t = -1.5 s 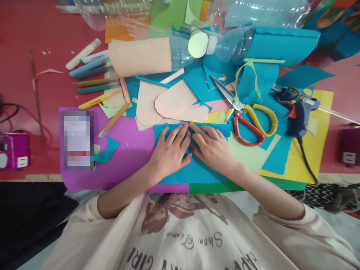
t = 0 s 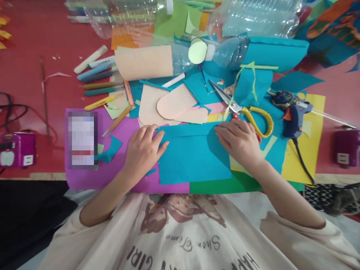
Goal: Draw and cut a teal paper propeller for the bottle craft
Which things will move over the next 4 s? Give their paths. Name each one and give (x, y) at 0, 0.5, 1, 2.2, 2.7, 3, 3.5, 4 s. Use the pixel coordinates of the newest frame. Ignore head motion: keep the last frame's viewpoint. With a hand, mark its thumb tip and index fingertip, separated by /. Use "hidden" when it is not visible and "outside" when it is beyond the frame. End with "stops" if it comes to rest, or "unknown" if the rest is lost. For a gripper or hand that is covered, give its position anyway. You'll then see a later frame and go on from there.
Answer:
large teal paper sheet: (194, 156) (194, 158) (179, 67) (162, 66) (164, 67) (166, 67) (172, 73) (171, 72)
scissors with red and yellow handles: (236, 109) (236, 109) (236, 109) hidden (226, 162) (220, 157) (216, 157) (216, 158)
left hand: (166, 142)/(164, 133) (174, 130)/(177, 130) (150, 106)/(149, 104) (160, 119)/(152, 100) (164, 121)/(155, 101) (167, 123)/(159, 104) (168, 126)/(161, 107) (169, 127)/(162, 106)
right hand: (216, 134)/(213, 130) (238, 124)/(239, 128) (262, 119)/(264, 124) unknown

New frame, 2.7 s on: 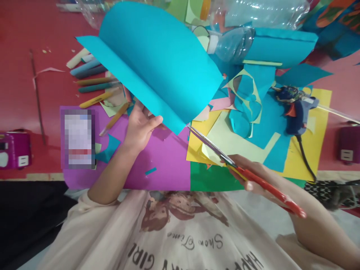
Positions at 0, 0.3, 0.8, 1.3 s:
large teal paper sheet: (163, 60) (165, 60) (171, 66) (171, 66)
scissors with red and yellow handles: (231, 162) (224, 158) (220, 158) (220, 158)
left hand: (163, 118)/(154, 97) (166, 121)/(158, 101) (168, 124)/(160, 103) (169, 125)/(161, 103)
right hand: (240, 189)/(223, 171) (233, 177)/(215, 167) (232, 179)/(209, 164) (230, 180)/(208, 162)

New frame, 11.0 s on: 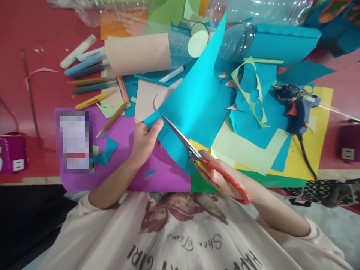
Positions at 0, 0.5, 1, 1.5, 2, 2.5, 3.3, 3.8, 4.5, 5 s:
large teal paper sheet: (197, 101) (198, 101) (186, 84) stops
teal paper strip: (172, 146) (172, 146) (161, 141) (176, 143) (186, 136) (207, 105) (235, 89) (210, 110) (205, 114) (204, 118)
scissors with red and yellow handles: (198, 156) (220, 137) (236, 123) (248, 113) stops
left hand: (162, 120)/(153, 136) (161, 122)/(159, 131) (146, 113)/(140, 127) (172, 112)/(157, 125) (190, 106)/(172, 114) (186, 115)/(176, 107) (185, 116)/(181, 108) (178, 116)/(179, 116) (186, 116)/(182, 109) (189, 118)/(186, 108)

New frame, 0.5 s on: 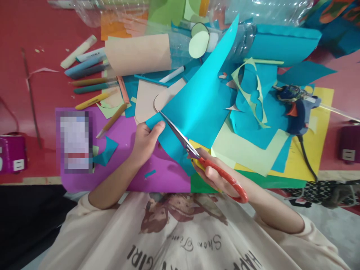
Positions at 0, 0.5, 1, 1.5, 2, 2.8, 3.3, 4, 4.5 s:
large teal paper sheet: (198, 101) (186, 84) stops
teal paper strip: (172, 146) (161, 141) (176, 143) (186, 137) (207, 105) (235, 89) (210, 110) (205, 115) (204, 119)
scissors with red and yellow handles: (220, 138) (236, 124) (248, 113) stops
left hand: (161, 122)/(159, 132) (146, 114)/(140, 128) (172, 113)/(157, 125) (190, 107)/(172, 114) (186, 116)/(176, 108) (185, 116)/(181, 108) (178, 117)/(179, 116) (186, 116)/(182, 109) (189, 119)/(186, 109)

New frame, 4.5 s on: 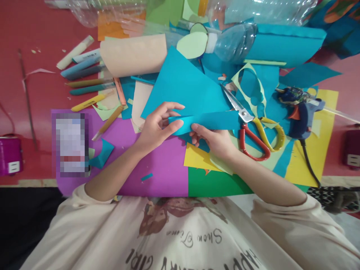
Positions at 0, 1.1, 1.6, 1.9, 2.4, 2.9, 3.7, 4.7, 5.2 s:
teal paper strip: (202, 122) (202, 122) (204, 119) (203, 117) (204, 118) (204, 118) (203, 117) (197, 112) (188, 125)
left hand: (186, 123)/(184, 111) (185, 124)/(184, 117) (182, 115)/(178, 108) (180, 113)/(175, 105) (181, 114)/(173, 105) (175, 112)/(170, 99) (181, 118)/(180, 115) (178, 106)/(178, 119) (186, 115)/(180, 133)
right hand: (189, 125)/(191, 136) (192, 120)/(196, 133) (195, 116)/(200, 129) (197, 113)/(201, 126) (197, 113)/(199, 128) (196, 113)/(200, 128) (200, 111)/(202, 125) (199, 119)/(205, 129) (194, 123)/(196, 124)

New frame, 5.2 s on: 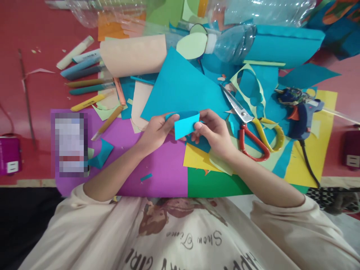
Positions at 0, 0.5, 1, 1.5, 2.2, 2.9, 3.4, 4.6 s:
teal paper strip: (187, 125) (187, 125) (189, 120) stops
left hand: (185, 115)/(180, 133) (186, 119)/(196, 126) (186, 122)/(184, 111) (180, 120)/(182, 110) (182, 115)/(183, 106) (181, 114)/(182, 111) (181, 113)/(182, 110) (182, 115)/(182, 112)
right hand: (193, 123)/(195, 124) (192, 124)/(197, 130) (194, 120)/(202, 128) (201, 115)/(201, 119) (200, 113)/(202, 118) (200, 113)/(204, 115) (203, 113)/(202, 115) (199, 116)/(204, 127)

